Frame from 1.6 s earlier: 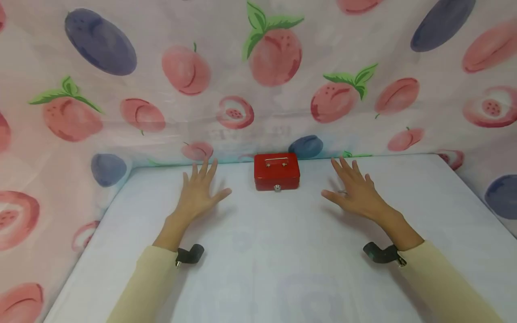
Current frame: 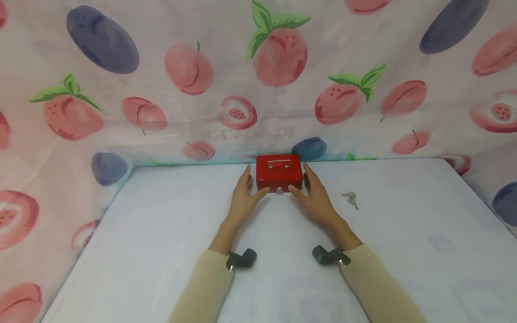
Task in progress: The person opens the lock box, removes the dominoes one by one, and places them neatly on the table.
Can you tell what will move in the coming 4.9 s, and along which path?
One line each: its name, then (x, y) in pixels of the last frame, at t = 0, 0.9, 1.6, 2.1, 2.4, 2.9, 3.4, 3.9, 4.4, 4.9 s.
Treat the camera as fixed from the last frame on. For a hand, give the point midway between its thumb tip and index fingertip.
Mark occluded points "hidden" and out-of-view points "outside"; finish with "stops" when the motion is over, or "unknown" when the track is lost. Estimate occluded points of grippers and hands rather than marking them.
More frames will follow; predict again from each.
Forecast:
red metal lock box: (279, 173) (279, 173) (276, 176) (278, 181) (281, 189) (284, 198) (287, 210) (289, 218) (290, 223) (290, 228)
left hand: (261, 176) (261, 177) (258, 179) (259, 186) (261, 192) (263, 202) (266, 215) (268, 223) (269, 230) (268, 236)
right hand: (297, 176) (297, 176) (300, 178) (304, 184) (308, 192) (312, 202) (315, 213) (317, 223) (317, 227) (318, 233)

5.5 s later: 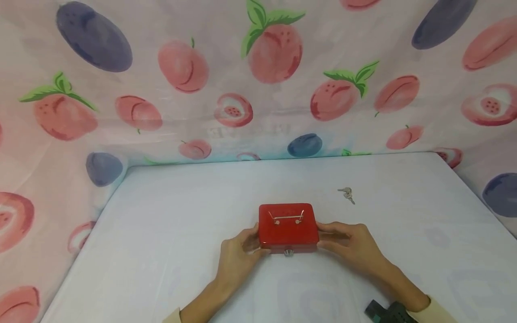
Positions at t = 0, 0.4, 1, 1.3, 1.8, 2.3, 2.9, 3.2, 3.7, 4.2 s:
left hand: (266, 235) (269, 233) (270, 227) (268, 229) (267, 230) (266, 229) (265, 230) (268, 232) (275, 240) (277, 241)
right hand: (318, 234) (322, 228) (313, 226) (313, 229) (312, 228) stops

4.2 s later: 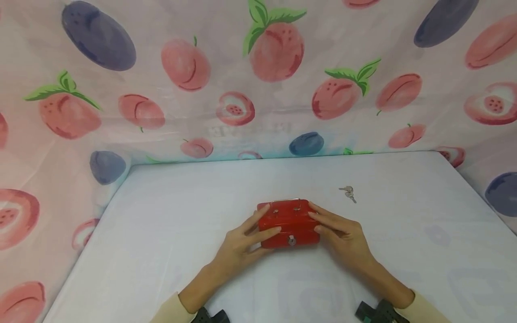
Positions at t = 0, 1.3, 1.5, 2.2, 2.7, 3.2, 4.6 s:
red metal lock box: (288, 223) (286, 217) (286, 214) (284, 206) stops
left hand: (278, 238) (271, 223) (271, 219) (271, 211) stops
right hand: (314, 222) (307, 224) (306, 223) (303, 215) (303, 212) (302, 212) (312, 206)

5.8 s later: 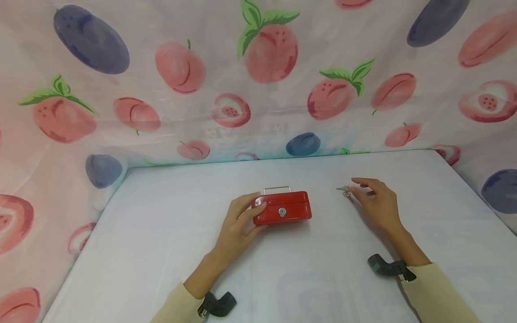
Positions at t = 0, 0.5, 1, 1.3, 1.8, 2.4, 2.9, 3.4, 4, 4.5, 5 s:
small silver keys on a ring: (346, 191) (347, 190) (345, 187) (345, 188) (343, 189) (345, 183) (343, 179) (342, 179) (340, 184) (335, 186) (327, 191)
right hand: (353, 185) (349, 188) (346, 186) (347, 186) (346, 190) (348, 182) (346, 176) (342, 174) (340, 176) (334, 180) (326, 184)

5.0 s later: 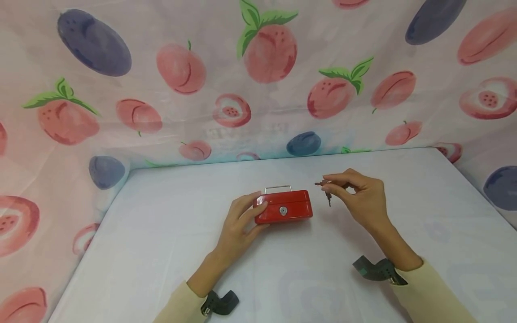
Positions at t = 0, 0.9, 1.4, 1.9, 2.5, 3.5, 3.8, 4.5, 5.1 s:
small silver keys on a ring: (326, 188) (308, 198) (299, 205) (291, 208) (288, 212) (284, 212) stops
right hand: (326, 182) (308, 195) (301, 201) (294, 202) (288, 204) (284, 213) stops

